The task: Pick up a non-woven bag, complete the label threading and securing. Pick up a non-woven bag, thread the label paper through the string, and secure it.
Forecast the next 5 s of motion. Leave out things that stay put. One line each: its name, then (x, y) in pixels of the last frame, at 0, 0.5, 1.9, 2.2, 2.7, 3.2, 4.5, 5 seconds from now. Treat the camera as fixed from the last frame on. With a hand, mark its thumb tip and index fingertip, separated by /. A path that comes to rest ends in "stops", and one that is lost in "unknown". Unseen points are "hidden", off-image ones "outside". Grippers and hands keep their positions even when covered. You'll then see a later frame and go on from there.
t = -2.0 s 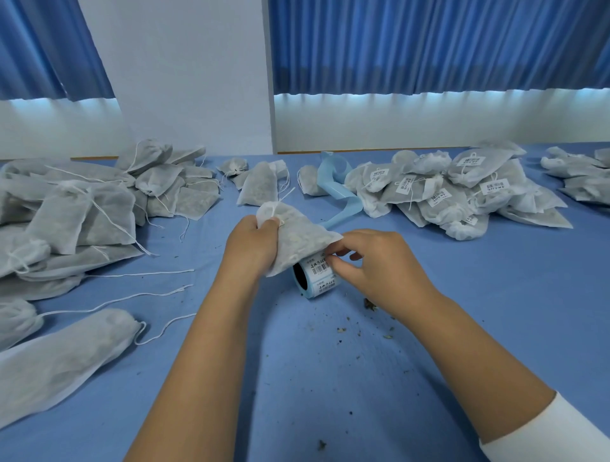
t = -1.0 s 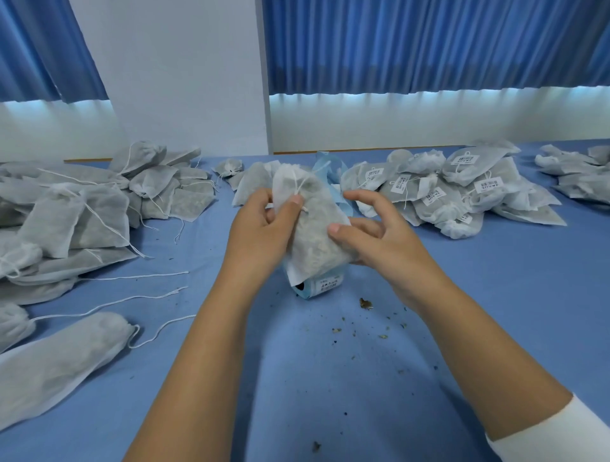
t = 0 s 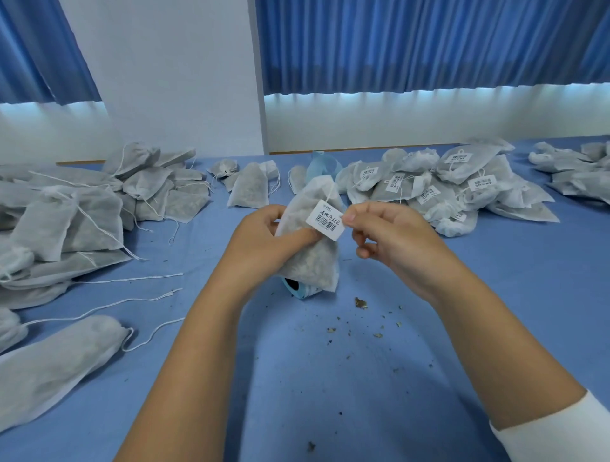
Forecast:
white non-woven drawstring bag: (313, 240) (323, 260) (309, 230) (301, 227) (406, 149) stops
white non-woven drawstring bag: (249, 187) (249, 187) (249, 187) (249, 187) (249, 187) (249, 187) (209, 231) (250, 265)
white barcode label: (326, 220) (335, 231) (305, 206) (294, 205) hidden hidden hidden hidden
left hand: (323, 227)/(308, 219) (342, 248)/(329, 235) (289, 198)/(293, 223) (278, 199)/(285, 225) (267, 203)/(271, 215) (238, 225)/(240, 227) (190, 197)/(181, 196) (260, 208)/(249, 206)
right hand: (339, 218)/(336, 227) (334, 225)/(343, 233) (323, 230)/(341, 189) (321, 243)/(322, 239) (341, 199)/(333, 175) (267, 204)/(267, 207) (239, 227)/(218, 237) (278, 216)/(270, 216)

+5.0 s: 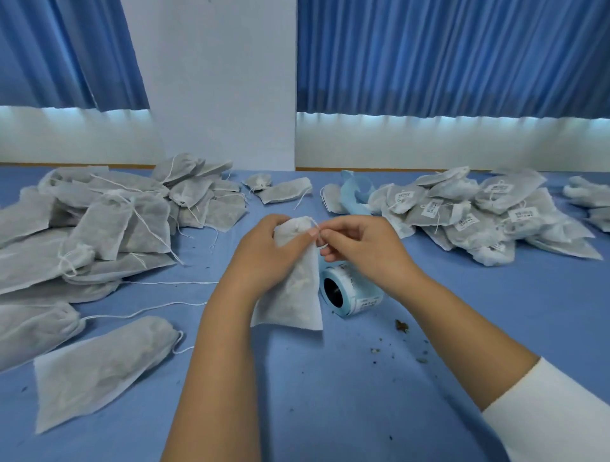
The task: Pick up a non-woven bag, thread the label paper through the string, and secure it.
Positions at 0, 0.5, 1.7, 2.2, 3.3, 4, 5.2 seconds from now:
white non-woven drawstring bag: (292, 278) (310, 285) (332, 304) (305, 311) (328, 298) (326, 299) (324, 304)
left hand: (312, 225)/(297, 221) (340, 242)/(332, 221) (355, 246)/(374, 246) (348, 245)/(357, 255) (348, 233)/(362, 248) (349, 242)/(353, 258) (349, 239)/(357, 249)
right hand: (327, 234)/(318, 233) (343, 242)/(340, 240) (376, 216)/(377, 217) (359, 236)/(352, 238) (357, 244)/(359, 224) (356, 246)/(359, 228) (353, 247)/(350, 236)

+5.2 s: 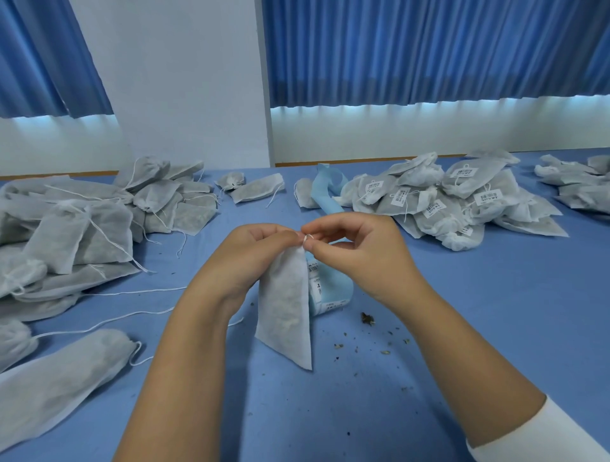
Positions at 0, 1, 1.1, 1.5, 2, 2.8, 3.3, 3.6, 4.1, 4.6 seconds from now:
white non-woven drawstring bag: (285, 303) (280, 314) (275, 314) (297, 318) (294, 302) (287, 247) (298, 233) (299, 231) (293, 241) (303, 233)
blue roll of barcode labels: (328, 289) (328, 289) (328, 289) (328, 289) (328, 289) (328, 289) (328, 289) (328, 289) (328, 289) (321, 300)
left hand: (304, 236)/(310, 245) (313, 243)/(318, 252) (310, 237)/(323, 247) (322, 231)/(329, 243) (298, 234)/(318, 231) (263, 200)/(273, 208) (296, 211)/(295, 220) (298, 220)/(291, 220) (271, 223)/(274, 247) (279, 213)/(278, 241)
right hand: (306, 243)/(302, 232) (329, 215)/(324, 214) (334, 212)/(328, 213) (350, 210)/(347, 209) (357, 200)/(354, 201) (299, 238)/(296, 241) (307, 235)/(302, 235) (322, 234)/(312, 222) (327, 289)/(335, 233) (311, 272)/(307, 265)

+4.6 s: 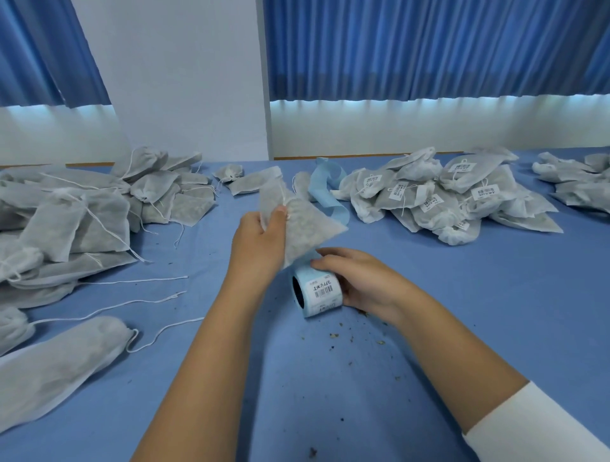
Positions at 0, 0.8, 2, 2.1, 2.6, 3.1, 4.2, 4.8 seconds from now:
white non-woven drawstring bag: (300, 224) (293, 238) (294, 241) (293, 241) (290, 242) (290, 241) (330, 227) (339, 239)
white barcode label: (323, 289) (319, 272) (316, 273) (317, 273) (321, 268) (353, 253) (348, 209) (340, 226)
left hand: (277, 203)/(276, 231) (273, 220)/(275, 245) (272, 223)/(265, 244) (272, 223)/(267, 244) (273, 225)/(277, 248) (271, 223)/(275, 247) (324, 233)/(320, 214) (339, 226)/(332, 218)
right hand: (308, 263)/(305, 256) (324, 265)/(317, 253) (322, 262)/(317, 256) (322, 262)/(316, 253) (326, 255)/(325, 257) (358, 237)/(346, 244) (361, 206)/(352, 203) (341, 222)/(347, 227)

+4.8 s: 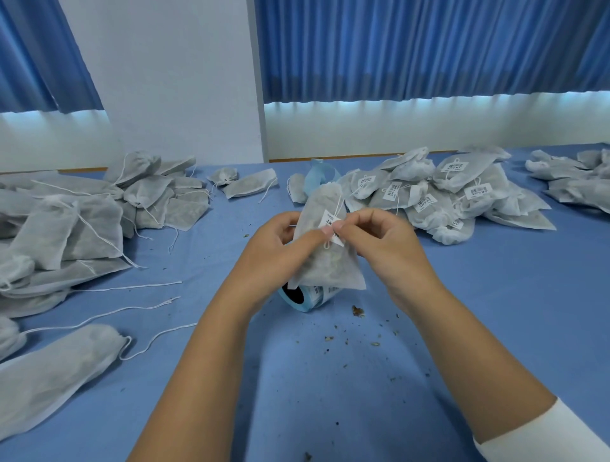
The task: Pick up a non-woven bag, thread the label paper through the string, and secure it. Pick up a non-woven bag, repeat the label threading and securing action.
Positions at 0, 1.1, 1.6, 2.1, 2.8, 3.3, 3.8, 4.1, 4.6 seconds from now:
white non-woven drawstring bag: (324, 243) (306, 238) (531, 176) stops
white non-woven drawstring bag: (296, 188) (296, 188) (296, 188) (296, 188) (244, 173) (278, 233) (291, 267) (277, 299) (318, 324)
white barcode label: (333, 228) (301, 220) hidden hidden hidden hidden hidden hidden hidden
left hand: (330, 228)/(324, 221) (280, 201)/(276, 238) (274, 202)/(283, 220) (214, 227)/(226, 229) (224, 203)/(231, 215) (279, 206)/(273, 203) (300, 251)/(306, 223) (318, 252)/(313, 252) (346, 251)/(347, 257)
right hand: (333, 225)/(339, 229) (314, 249)/(321, 239) (345, 216)/(332, 194) (297, 209)/(283, 207) (279, 163)/(267, 159) (319, 217)/(317, 210) (325, 225)/(324, 211) (326, 227)/(323, 214) (336, 214)/(343, 203)

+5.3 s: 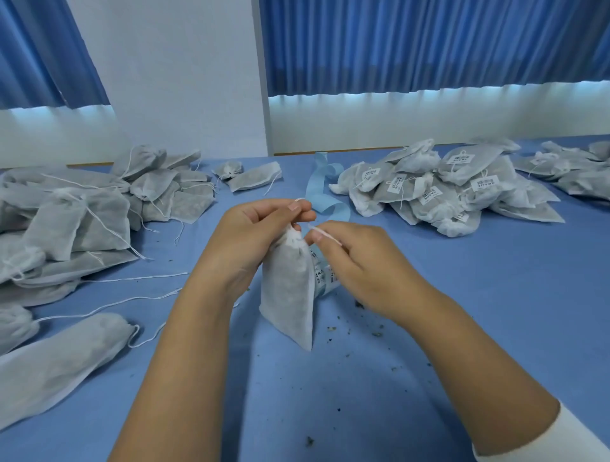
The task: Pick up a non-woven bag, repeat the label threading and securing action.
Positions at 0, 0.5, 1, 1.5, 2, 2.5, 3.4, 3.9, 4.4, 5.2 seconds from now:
white non-woven drawstring bag: (288, 286) (290, 292) (298, 278) (279, 296) (287, 298) (296, 288) (296, 300) (286, 301) (284, 305) (291, 298)
left hand: (298, 208)/(312, 211) (310, 219)/(320, 233) (305, 207)/(315, 207) (320, 235)/(325, 237) (317, 232)/(326, 239) (315, 219)/(326, 226) (333, 231)/(336, 238) (319, 232)/(326, 241) (323, 238)/(321, 249) (320, 229)/(326, 235)
right hand: (315, 234)/(313, 255) (372, 180)/(338, 188) (333, 221)/(326, 216) (329, 234)/(323, 240) (351, 227)/(351, 200) (324, 230)/(337, 219) (334, 242)/(341, 235) (331, 238)/(333, 228) (330, 243)/(325, 248) (326, 239)/(328, 228)

